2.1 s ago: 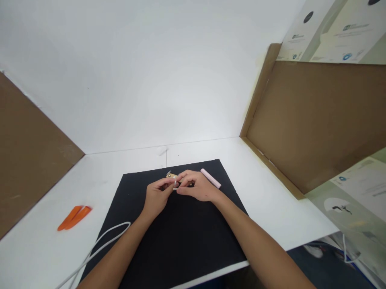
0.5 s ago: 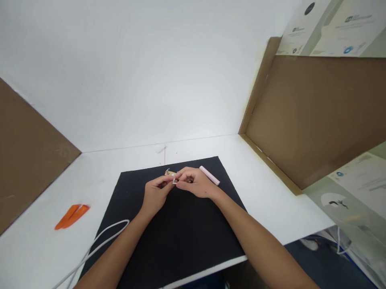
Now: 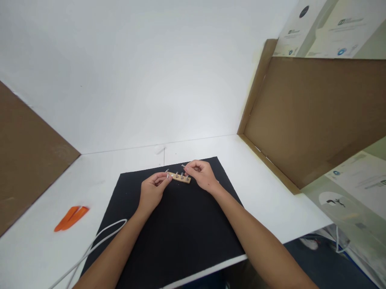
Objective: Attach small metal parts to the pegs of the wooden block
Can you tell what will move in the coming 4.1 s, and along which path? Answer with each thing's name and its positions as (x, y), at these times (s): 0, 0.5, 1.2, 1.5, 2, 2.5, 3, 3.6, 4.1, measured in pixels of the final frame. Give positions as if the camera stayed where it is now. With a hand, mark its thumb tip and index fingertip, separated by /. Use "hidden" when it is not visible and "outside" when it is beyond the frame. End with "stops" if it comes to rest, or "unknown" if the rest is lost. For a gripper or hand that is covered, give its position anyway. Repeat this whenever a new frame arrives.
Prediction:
small thin metal tool: (183, 167) (187, 164) (188, 163) (188, 162) (189, 162) (196, 158) (194, 157) (186, 163) (179, 171)
left hand: (173, 177)/(170, 174) (169, 179)/(169, 176) (172, 174)/(170, 171) (171, 181)/(171, 183) (176, 188)/(180, 175) (175, 184)/(179, 174) (181, 177)/(178, 176) (174, 172)/(176, 170) (176, 174)/(178, 171)
right hand: (185, 168)/(187, 171) (188, 164)/(189, 168) (188, 163)/(190, 166) (189, 162)/(190, 166) (189, 162)/(190, 167) (197, 155)/(193, 164) (193, 157)/(192, 163) (186, 164)/(186, 168) (181, 173)/(181, 174)

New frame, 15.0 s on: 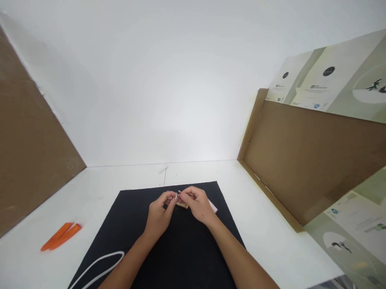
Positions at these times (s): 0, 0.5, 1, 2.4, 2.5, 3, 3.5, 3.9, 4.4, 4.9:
small thin metal tool: (179, 193) (185, 186) (184, 187) (189, 184) (189, 184) (189, 183) (191, 182) (191, 182) (189, 184) (182, 192)
left hand: (176, 197)/(177, 196) (176, 198)/(175, 198) (175, 199)/(175, 201) (183, 215)/(184, 202) (183, 214)/(185, 201) (181, 211)/(185, 199) (184, 207)/(184, 205) (183, 201)/(178, 200) (177, 194)/(177, 194) (180, 196)/(181, 195)
right hand: (181, 194)/(180, 197) (186, 188)/(185, 191) (186, 189)/(185, 192) (190, 185)/(188, 188) (189, 185)/(189, 187) (190, 185)/(189, 188) (191, 183)/(190, 186) (191, 183)/(189, 187) (189, 185)/(188, 188) (184, 193)/(182, 194)

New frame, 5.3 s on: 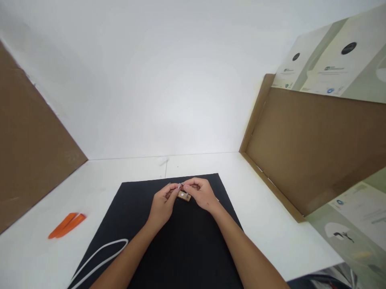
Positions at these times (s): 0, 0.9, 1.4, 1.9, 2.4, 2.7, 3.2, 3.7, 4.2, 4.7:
right hand: (184, 187)/(183, 188) (184, 190)/(183, 191) (183, 192)/(183, 194) (184, 194)/(184, 196) (182, 195)/(183, 196) (183, 188)/(183, 188) (183, 191)/(182, 193) (182, 194)/(183, 195) (182, 193)/(183, 195) (184, 189)/(182, 191)

